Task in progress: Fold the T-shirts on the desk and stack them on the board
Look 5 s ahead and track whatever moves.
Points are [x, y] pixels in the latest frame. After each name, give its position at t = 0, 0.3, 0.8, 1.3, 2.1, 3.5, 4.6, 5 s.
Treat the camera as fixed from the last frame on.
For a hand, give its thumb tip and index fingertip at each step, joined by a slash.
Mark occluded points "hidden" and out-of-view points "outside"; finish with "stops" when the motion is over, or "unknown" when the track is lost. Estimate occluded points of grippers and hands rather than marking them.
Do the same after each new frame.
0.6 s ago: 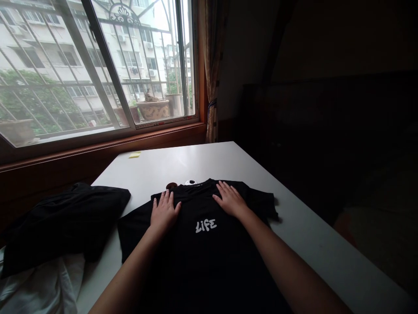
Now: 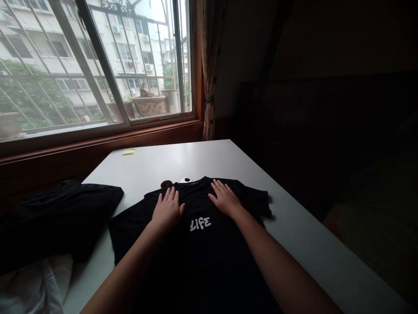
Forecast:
right hand: [209, 195]/[211, 184] [203, 202]/[203, 189] [208, 195]/[213, 184] [212, 191]/[211, 183] [205, 197]/[208, 185] unknown

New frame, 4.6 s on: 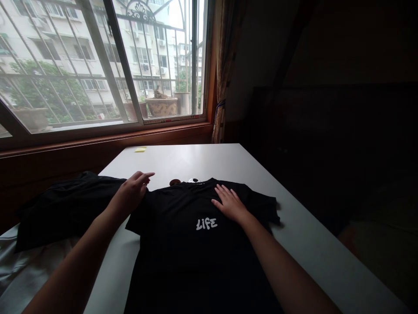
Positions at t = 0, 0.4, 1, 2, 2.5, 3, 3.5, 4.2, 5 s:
left hand: [146, 184]/[155, 175] [182, 236]/[199, 222] [146, 245]/[153, 235] [137, 244]/[146, 241] [137, 243]/[145, 243] [153, 257]/[164, 239] [150, 252]/[160, 243] [155, 258]/[164, 236] [150, 261]/[163, 245]
right hand: [213, 200]/[215, 188] [213, 200]/[215, 188] [207, 195]/[207, 187] [171, 193]/[169, 185] [167, 190]/[167, 182] [164, 188]/[163, 182] [164, 212]/[161, 200] [170, 202]/[169, 192] [206, 217]/[200, 205]

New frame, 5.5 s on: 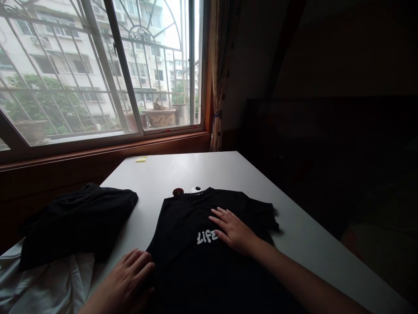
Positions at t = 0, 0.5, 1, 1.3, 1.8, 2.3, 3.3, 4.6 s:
left hand: [148, 285]/[156, 273] [160, 257]/[167, 239] [181, 233]/[175, 215] [181, 233]/[175, 215] [181, 233]/[176, 215] [181, 234]/[176, 215] [195, 215]/[197, 209] [226, 208]/[217, 187]
right hand: [215, 232]/[209, 218] [206, 235]/[201, 219] [251, 205]/[249, 198] [256, 207]/[260, 205] [260, 198]/[262, 190] [236, 215]/[228, 204] [261, 236]/[258, 233] [264, 246]/[254, 235]

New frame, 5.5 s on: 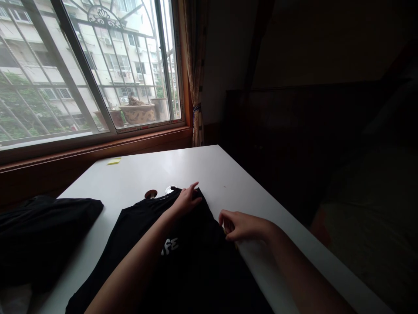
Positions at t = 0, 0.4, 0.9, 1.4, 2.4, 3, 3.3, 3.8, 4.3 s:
left hand: [200, 200]/[198, 182] [195, 216]/[193, 190] [184, 209]/[186, 196] [204, 212]/[209, 203] [203, 208]/[206, 194] [204, 207]/[206, 194] [205, 206]/[208, 196] [211, 209]/[208, 195] [211, 206]/[208, 192]
right hand: [230, 242]/[222, 228] [232, 241]/[225, 230] [227, 248]/[224, 235] [221, 243]/[224, 239] [209, 246]/[208, 245] [212, 249]/[209, 249] [215, 225]/[225, 231] [219, 236]/[228, 234] [219, 237]/[228, 234]

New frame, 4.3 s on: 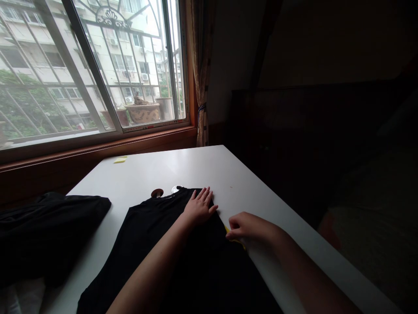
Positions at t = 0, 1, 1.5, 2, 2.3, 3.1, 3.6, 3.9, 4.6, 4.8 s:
black T-shirt with white Life lettering: [178, 263] [179, 266] [178, 266] [179, 266] [179, 267] [180, 266] [180, 260] [180, 256] [180, 252] [179, 251]
left hand: [218, 207]/[214, 193] [216, 217]/[215, 201] unknown
right hand: [227, 238]/[236, 235] [227, 237]/[235, 234] [236, 249]/[238, 239] [236, 249]/[238, 238] [236, 250]/[238, 238] [235, 249]/[238, 238] [234, 246]/[238, 236] [235, 244]/[240, 236] [241, 245]/[245, 237] [240, 244]/[244, 237]

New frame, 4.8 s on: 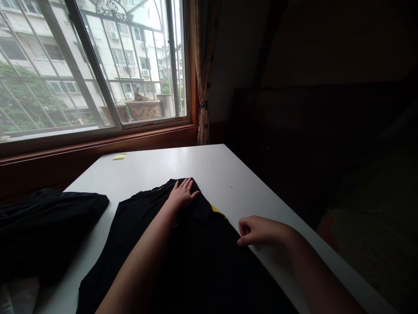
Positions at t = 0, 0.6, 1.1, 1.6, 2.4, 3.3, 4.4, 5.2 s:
black T-shirt with white Life lettering: [178, 251] [177, 247] [178, 245] [180, 246] [182, 248] [180, 253] [202, 248] [201, 256]
right hand: [241, 245]/[245, 238] [241, 245]/[244, 239] [241, 237]/[241, 235] [241, 235]/[241, 233] [242, 236]/[241, 233] [250, 258]/[253, 253] [243, 197]/[237, 195] [233, 209]/[231, 198]

